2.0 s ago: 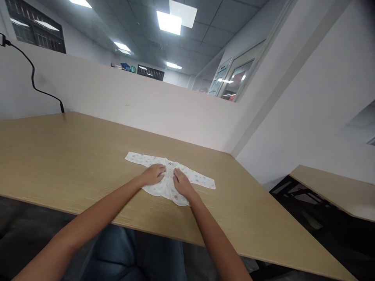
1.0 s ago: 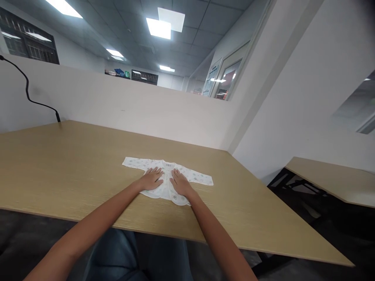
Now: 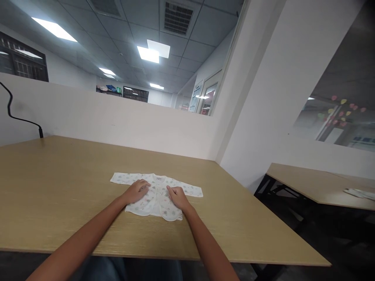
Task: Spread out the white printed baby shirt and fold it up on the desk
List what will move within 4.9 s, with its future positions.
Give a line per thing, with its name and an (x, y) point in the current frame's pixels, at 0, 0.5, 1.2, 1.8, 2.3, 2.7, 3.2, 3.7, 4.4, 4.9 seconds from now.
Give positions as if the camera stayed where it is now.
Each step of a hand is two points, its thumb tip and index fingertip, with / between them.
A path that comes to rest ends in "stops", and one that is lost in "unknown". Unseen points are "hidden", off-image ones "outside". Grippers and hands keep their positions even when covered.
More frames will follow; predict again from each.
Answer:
left hand: (149, 188)/(151, 187) (138, 178)/(137, 183) (138, 184)/(139, 181) stops
right hand: (168, 186)/(172, 198) (171, 184)/(169, 194) (178, 186)/(177, 193) (178, 187)/(176, 193) (178, 188)/(176, 193) stops

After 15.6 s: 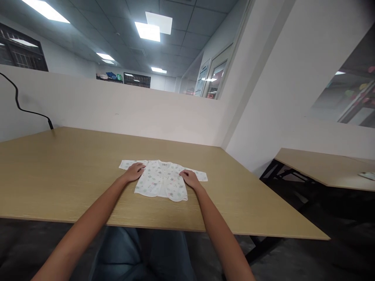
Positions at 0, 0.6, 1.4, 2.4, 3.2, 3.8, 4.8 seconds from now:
left hand: (144, 169)/(145, 167) (144, 169)/(145, 167) (144, 169)/(146, 167) (144, 169)/(145, 167) (144, 169)/(145, 167) (144, 169)/(145, 167) (138, 165)/(135, 163)
right hand: (181, 173)/(180, 176) (181, 173)/(179, 176) (181, 173)/(180, 176) (181, 173)/(180, 176) (181, 174)/(180, 176) (181, 174)/(180, 176) (188, 172)/(188, 169)

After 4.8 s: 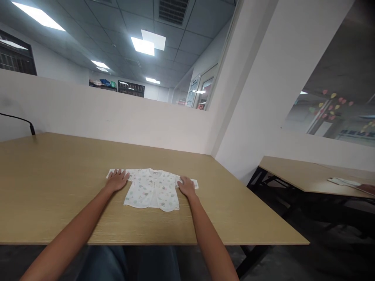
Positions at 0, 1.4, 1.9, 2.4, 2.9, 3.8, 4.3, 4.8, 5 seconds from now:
left hand: (128, 175)/(125, 172) (139, 180)/(141, 182) (140, 181)/(141, 183) (142, 182)/(140, 184) stops
right hand: (180, 181)/(180, 178) (168, 183)/(166, 185) (168, 184)/(166, 185) (168, 184)/(166, 186) (168, 184)/(166, 186) (167, 183)/(166, 186) (166, 183)/(168, 188) (165, 185)/(165, 187) (164, 186)/(164, 187)

